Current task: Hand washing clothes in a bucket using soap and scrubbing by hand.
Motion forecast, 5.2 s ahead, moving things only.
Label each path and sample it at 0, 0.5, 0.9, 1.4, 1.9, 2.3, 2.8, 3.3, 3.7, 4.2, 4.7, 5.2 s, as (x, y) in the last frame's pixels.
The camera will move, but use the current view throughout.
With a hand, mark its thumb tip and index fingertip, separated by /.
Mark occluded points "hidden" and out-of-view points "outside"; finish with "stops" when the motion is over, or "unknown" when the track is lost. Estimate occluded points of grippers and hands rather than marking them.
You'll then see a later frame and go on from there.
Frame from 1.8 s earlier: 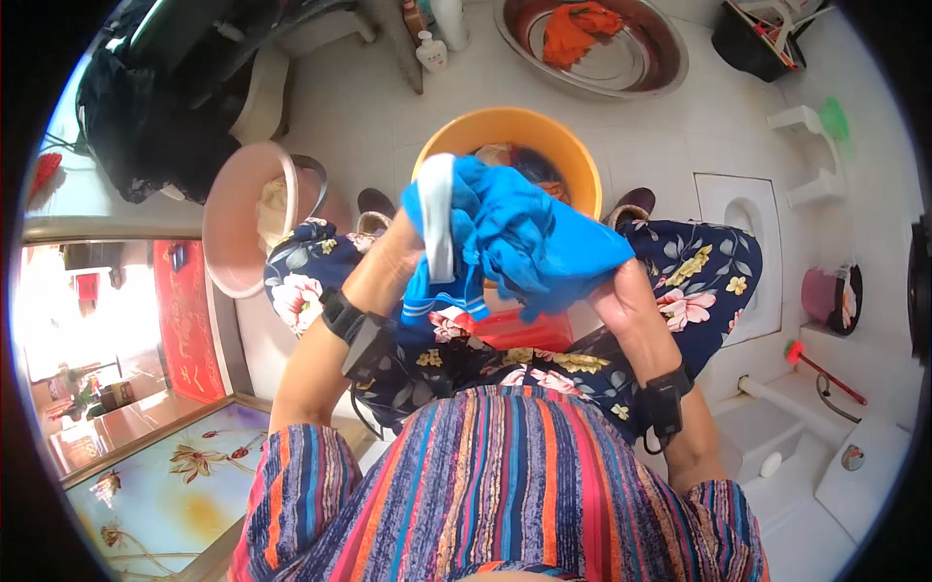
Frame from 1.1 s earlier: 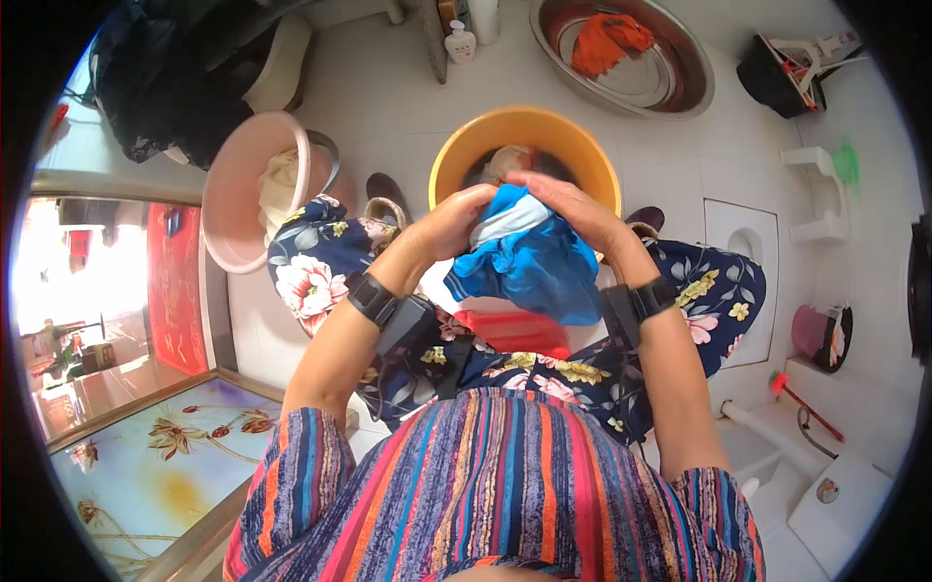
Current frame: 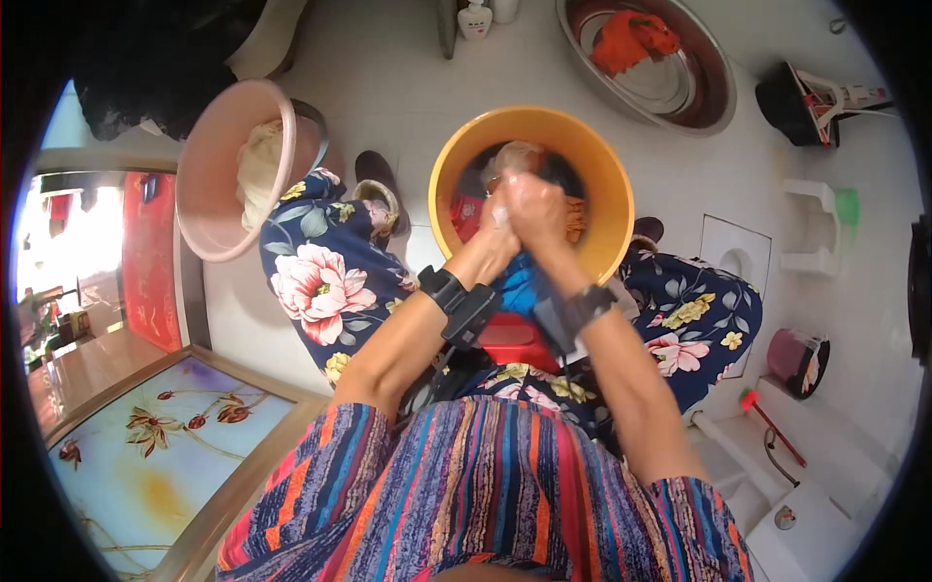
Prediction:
blue shirt with white collar: (518, 284) (533, 274) (539, 244) (545, 239) (522, 271) (530, 261) (548, 250) (515, 280) (545, 256) (572, 243) (497, 221) (508, 252)
left hand: (514, 183)/(523, 190) (535, 205)/(546, 211) (531, 171)/(535, 176) (544, 188)/(540, 184) (526, 170)/(528, 168) (524, 190)/(529, 196) (535, 172)/(544, 185) (513, 181)/(523, 189) (540, 172)/(559, 189) (546, 214)/(537, 215) (495, 175)/(506, 187) (515, 185)/(523, 191)
right hand: (510, 184)/(516, 200) (531, 165)/(539, 185) (572, 182)/(572, 190) (583, 166)/(575, 162) (499, 177)/(526, 189) (514, 162)/(526, 182) (557, 166)/(544, 189) (494, 180)/(506, 201) (568, 158)/(539, 177) (640, 161)/(625, 161) (460, 211)/(474, 215) (511, 190)/(517, 206)

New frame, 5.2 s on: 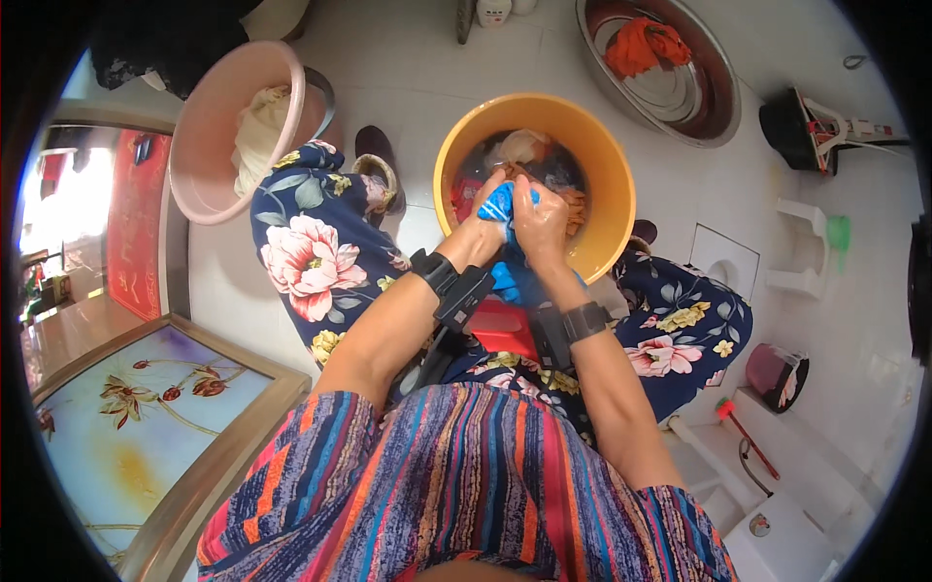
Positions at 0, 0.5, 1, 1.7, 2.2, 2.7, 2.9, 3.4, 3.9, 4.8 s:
blue shirt with white collar: (505, 240) (540, 245) (570, 243) (563, 242) (576, 226) (520, 268) (536, 251) (534, 249) (560, 241) (517, 278)
left hand: (517, 172)/(525, 178) (517, 158)/(534, 171) (567, 200)/(573, 175) (582, 199)/(571, 155) (548, 195)/(546, 193) (504, 170)/(512, 183) (533, 180)/(541, 189) (532, 175)/(546, 188) (543, 200)/(538, 207) (503, 184)/(512, 190)
right hand: (515, 177)/(518, 193) (531, 186)/(532, 165) (611, 164)/(604, 162) (591, 169)/(586, 166) (658, 160)/(649, 157) (491, 180)/(499, 191) (537, 158)/(540, 173) (551, 169)/(538, 185) (611, 179)/(607, 168) (496, 182)/(506, 198)

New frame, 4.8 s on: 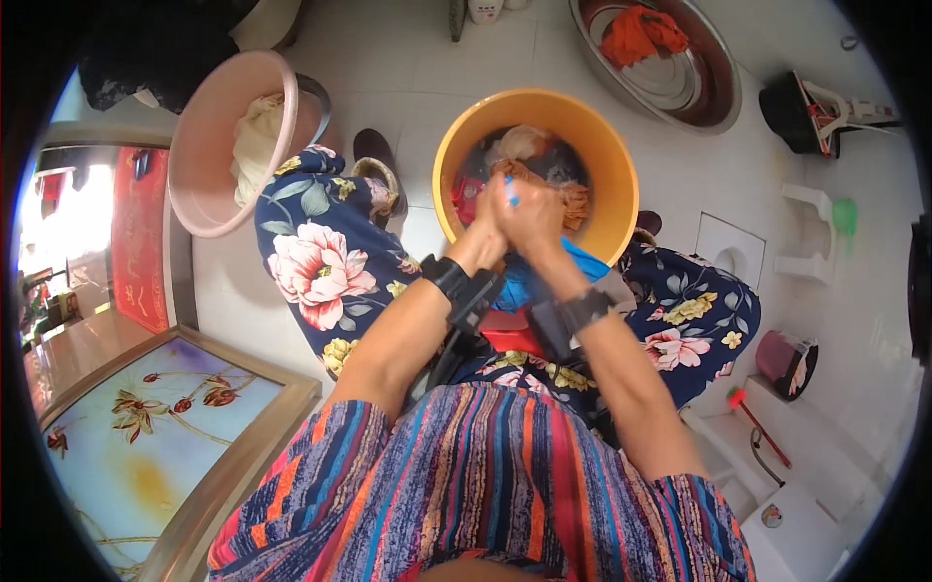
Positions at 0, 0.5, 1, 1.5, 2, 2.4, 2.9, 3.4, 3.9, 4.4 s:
blue shirt with white collar: (524, 276) (538, 249) (569, 230) (518, 251) (542, 252) (562, 232) (564, 214) (545, 256) (573, 234) (537, 257)
left hand: (507, 181)/(517, 187) (523, 154)/(528, 179) (543, 189)/(546, 185) (513, 179)/(523, 184) (543, 181)/(553, 190) (547, 179)/(560, 188) (549, 140)/(555, 139) (529, 171)/(543, 179) (572, 210)/(562, 204) (526, 166)/(529, 186)
right hand: (500, 181)/(510, 197) (529, 194)/(529, 200) (613, 168)/(611, 162) (517, 168)/(530, 174) (544, 168)/(555, 181) (577, 173)/(576, 177) (599, 129)/(599, 123) (532, 160)/(542, 174) (605, 168)/(599, 162) (542, 203)/(539, 196)

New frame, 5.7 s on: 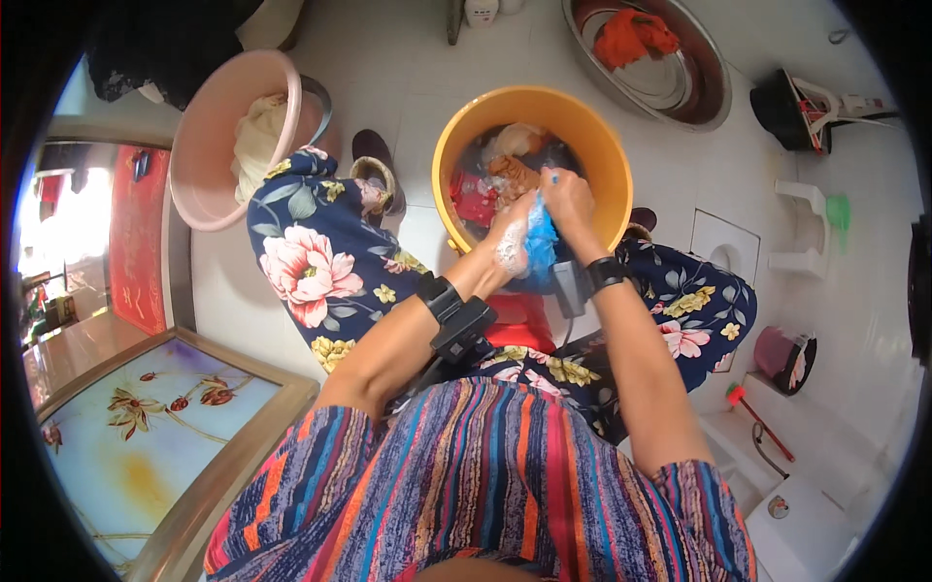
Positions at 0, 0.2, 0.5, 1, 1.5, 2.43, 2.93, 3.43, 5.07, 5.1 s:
blue shirt with white collar: (539, 244) (563, 229) (543, 238) (564, 233) (539, 217) (536, 214) (498, 219) (512, 242) (521, 245) (527, 243)
left hand: (523, 187)/(534, 197) (553, 222)/(547, 214) (532, 189)/(536, 185) (542, 219)/(543, 214) (494, 160)/(502, 159) (522, 177)/(534, 172) (479, 176)/(492, 178) (497, 181)/(507, 192) (506, 188)/(517, 195) (514, 187)/(526, 195)
right hand: (535, 170)/(544, 181) (591, 142)/(576, 158) (584, 190)/(569, 190) (621, 184)/(615, 177) (640, 173)/(596, 174) (597, 169)/(565, 167) (460, 196)/(476, 187) (504, 167)/(519, 181) (500, 171)/(515, 184) (516, 168)/(528, 179)

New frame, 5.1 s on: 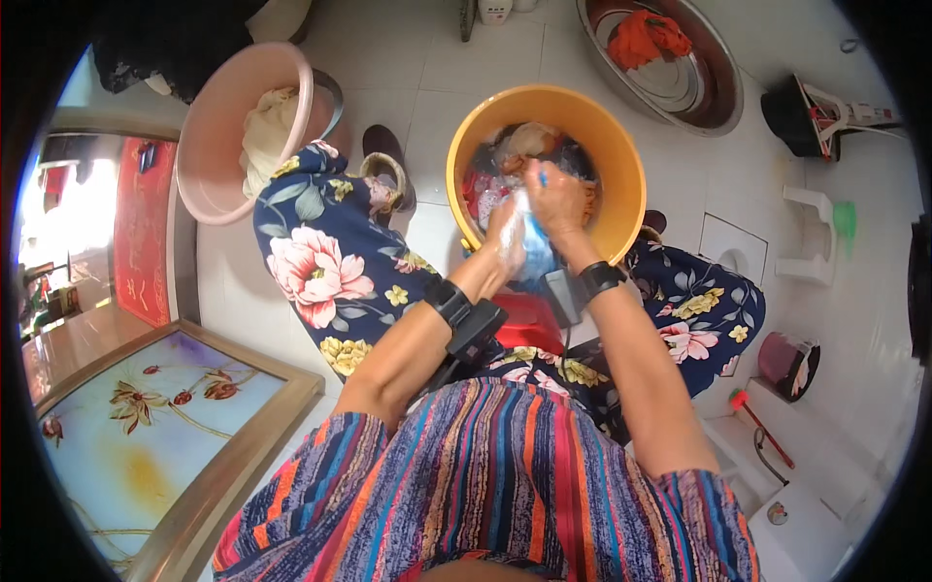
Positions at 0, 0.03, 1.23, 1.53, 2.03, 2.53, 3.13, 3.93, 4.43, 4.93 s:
blue shirt with white collar: (533, 244) (540, 242) (513, 226) (542, 245) (568, 234) (591, 246) (555, 222) (564, 201) (535, 206) (517, 242)
left hand: (519, 187)/(531, 194) (527, 186)/(539, 194) (517, 182)/(533, 187) (530, 187)/(543, 196) (575, 221)/(576, 218) (598, 252)/(604, 225) (539, 169)/(542, 183) (633, 133)/(626, 121) (529, 127)/(542, 131) (526, 145)/(545, 150)
right hand: (515, 170)/(528, 183) (530, 167)/(542, 179) (488, 208)/(507, 202) (535, 174)/(551, 183) (637, 157)/(629, 165) (625, 180)/(598, 174) (604, 204)/(599, 190) (642, 139)/(594, 111) (589, 138)/(588, 124) (505, 130)/(517, 144)

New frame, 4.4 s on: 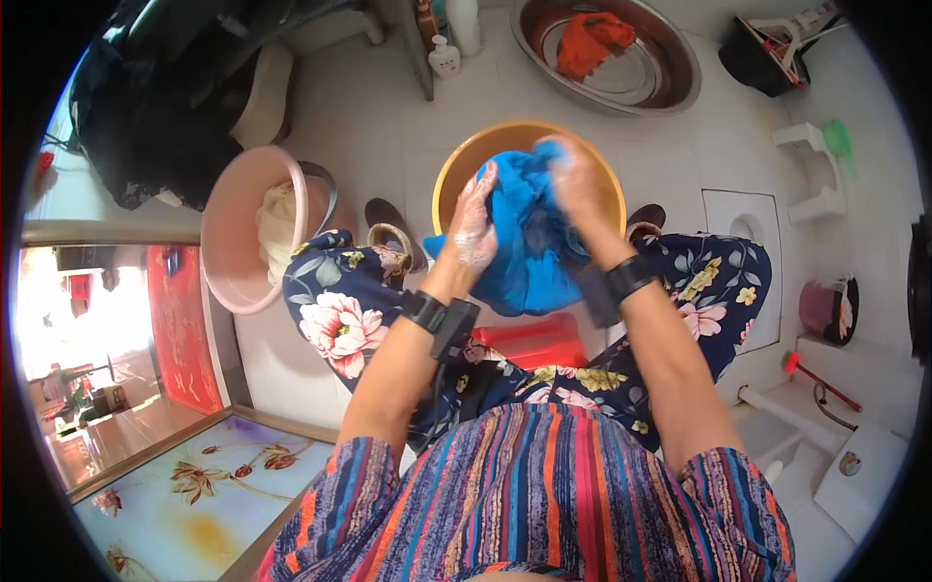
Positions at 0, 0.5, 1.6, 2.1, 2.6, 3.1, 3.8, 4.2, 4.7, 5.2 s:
blue shirt with white collar: (521, 236) (515, 272) (532, 240) (523, 268) (544, 246) (531, 249) (531, 265) (533, 272) (541, 250) (532, 284)
left hand: (495, 168)/(509, 169) (499, 185)/(516, 184) (497, 167)/(514, 166) (503, 189)/(515, 195) (524, 180)/(543, 190) (524, 223)/(507, 217) (521, 202)/(529, 212) (520, 211)/(526, 217) (509, 190)/(512, 186) (495, 201)/(507, 212)
right hand: (550, 161)/(546, 149) (476, 177)/(493, 186) (538, 171)/(532, 159) (496, 186)/(512, 194) (543, 168)/(540, 184) (565, 193)/(567, 183) (516, 189)/(526, 203) (509, 193)/(521, 208) (574, 193)/(574, 190) (496, 202)/(508, 215)

